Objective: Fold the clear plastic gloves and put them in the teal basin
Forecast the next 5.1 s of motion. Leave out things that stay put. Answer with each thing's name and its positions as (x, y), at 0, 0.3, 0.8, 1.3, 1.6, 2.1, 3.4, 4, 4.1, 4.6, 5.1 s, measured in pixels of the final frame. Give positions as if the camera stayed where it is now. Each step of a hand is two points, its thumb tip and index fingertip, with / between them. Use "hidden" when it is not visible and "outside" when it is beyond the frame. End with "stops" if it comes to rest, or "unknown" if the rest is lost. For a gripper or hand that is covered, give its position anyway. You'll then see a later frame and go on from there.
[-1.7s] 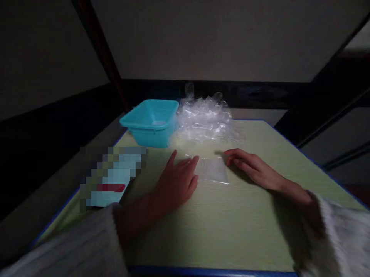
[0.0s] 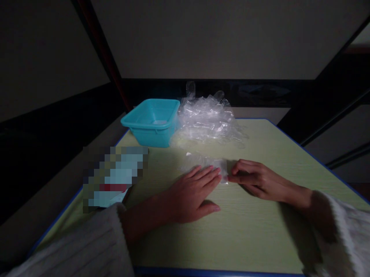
left hand: (220, 211)/(222, 180) (220, 211)/(223, 179) (221, 213)/(225, 181) (222, 212)/(224, 180) (222, 212)/(223, 181) (222, 212)/(223, 179) (220, 216)/(226, 185) (211, 186)/(207, 165) (207, 183)/(203, 163) (201, 178)/(196, 159) (202, 179)/(199, 159)
right hand: (239, 180)/(222, 182) (242, 185)/(222, 183) (237, 189)/(222, 187) (237, 194)/(220, 190) (239, 195)/(220, 191) (238, 195)/(220, 188) (237, 183)/(222, 178) (237, 183)/(221, 179) (237, 183)/(221, 179) (236, 184)/(226, 180) (230, 184)/(223, 182)

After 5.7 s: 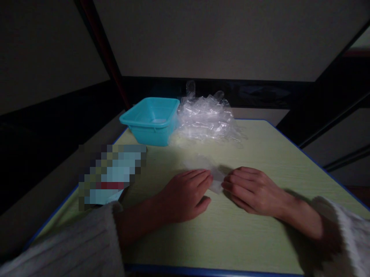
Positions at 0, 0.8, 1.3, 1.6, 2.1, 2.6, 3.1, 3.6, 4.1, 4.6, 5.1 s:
clear plastic glove: (210, 172) (214, 177) (219, 181) (220, 178) (215, 175) (213, 176) (211, 175) (212, 175) (209, 178) stops
left hand: (210, 197)/(214, 180) (211, 188)/(217, 189) (211, 196)/(216, 197) (206, 184)/(203, 195) (203, 180)/(204, 172) (197, 176)/(197, 160) (190, 171)/(194, 156) (201, 181)/(209, 174) (211, 201)/(211, 174) (207, 214)/(216, 180) (207, 216)/(215, 182)
right hand: (229, 188)/(224, 190) (232, 191)/(222, 187) (234, 191)/(230, 195) (227, 177)/(230, 183) (218, 172)/(223, 175) (217, 170)/(216, 164) (216, 169)/(216, 158) (215, 169)/(215, 158) (210, 199)/(202, 167) (217, 210)/(208, 168) (216, 206)/(207, 164)

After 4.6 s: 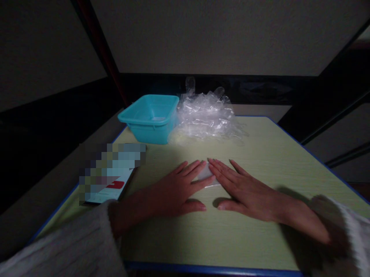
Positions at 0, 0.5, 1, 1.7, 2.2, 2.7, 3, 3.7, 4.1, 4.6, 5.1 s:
clear plastic glove: (207, 173) (209, 174) (208, 173) (211, 174) (211, 173) (214, 174) (219, 174) (211, 163) (210, 161) (214, 165) (219, 162)
left hand: (206, 212)/(215, 178) (206, 214)/(215, 180) (206, 210)/(213, 176) (206, 199)/(209, 172) (205, 191)/(210, 173) (205, 183)/(213, 177) (210, 177)/(204, 193) (201, 162)/(207, 164) (200, 159)/(207, 163) (208, 163)/(211, 166) (215, 170)/(216, 175)
right hand: (217, 207)/(208, 166) (216, 204)/(207, 162) (216, 199)/(207, 163) (223, 181)/(214, 180) (221, 178)/(216, 176) (221, 174)/(216, 175) (223, 165)/(223, 155) (227, 161)/(224, 132) (231, 174)/(224, 135) (211, 185)/(203, 156) (216, 172)/(210, 149)

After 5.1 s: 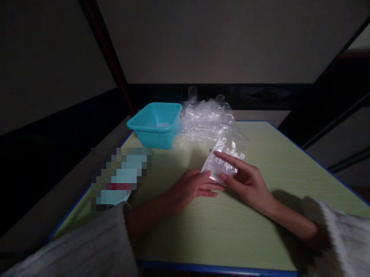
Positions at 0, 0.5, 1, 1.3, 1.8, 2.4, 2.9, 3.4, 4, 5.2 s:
clear plastic glove: (221, 165) (224, 159) (227, 159) (227, 158) (225, 160) (225, 160) (277, 133) (256, 126) (230, 157) (226, 158)
teal plastic basin: (156, 125) (156, 125) (156, 125) (156, 125) (156, 125) (160, 121) (187, 117) (221, 154) (227, 162) (227, 163)
left hand: (218, 172)/(219, 178) (221, 170)/(218, 176) (227, 171)/(227, 177) (213, 160)/(215, 171) (161, 128)/(157, 134) (149, 123)/(144, 129) (162, 118)/(167, 116) (192, 145)/(194, 143) (195, 151)/(196, 153) (195, 152)/(197, 153)
right hand: (219, 175)/(213, 153) (221, 169)/(214, 151) (224, 169)/(216, 151) (223, 165)/(217, 150) (222, 165)/(217, 152) (222, 167)/(217, 152) (268, 141)/(265, 124) (262, 132)/(238, 127) (249, 157)/(234, 165) (232, 154)/(226, 162)

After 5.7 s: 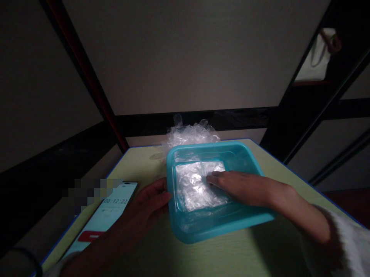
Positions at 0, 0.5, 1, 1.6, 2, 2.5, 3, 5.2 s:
clear plastic glove: (213, 186) (212, 185) (211, 185) (207, 185) (191, 161) (141, 147) (138, 153) (141, 154)
teal plastic basin: (216, 190) (216, 189) (214, 188) (210, 186) (184, 157) (131, 145) (132, 154) (134, 155)
clear plastic glove: hidden hidden hidden hidden hidden (186, 163) (181, 166) (214, 198)
left hand: (179, 193)/(183, 189) (177, 191)/(181, 189) (178, 190)/(183, 188) (177, 187)/(181, 184) (155, 168)/(157, 168) (122, 156)/(116, 162) (125, 160)/(121, 166) (190, 218)/(199, 219)
right hand: (225, 185)/(206, 185) (225, 184)/(203, 179) (224, 176)/(205, 170) (225, 170)/(212, 169) (232, 149)/(219, 146) (218, 158)/(210, 159) (214, 168)/(206, 168) (238, 164)/(218, 167)

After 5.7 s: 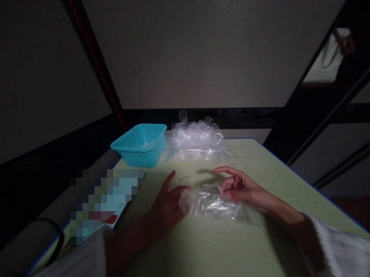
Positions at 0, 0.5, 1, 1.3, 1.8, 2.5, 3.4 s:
clear plastic glove: (213, 202) (215, 193) (206, 199) (208, 199) (208, 201) (212, 213) (216, 215)
left hand: (182, 197)/(192, 206) (180, 189)/(178, 169) (189, 185)/(175, 165) (182, 193)/(175, 164) (179, 191)/(186, 167) (211, 261)/(222, 223) (212, 268)/(225, 227)
right hand: (226, 196)/(214, 172) (227, 181)/(219, 165) (235, 177)/(220, 164) (224, 176)/(223, 170) (231, 179)/(224, 170) (214, 190)/(206, 177) (211, 197)/(198, 181)

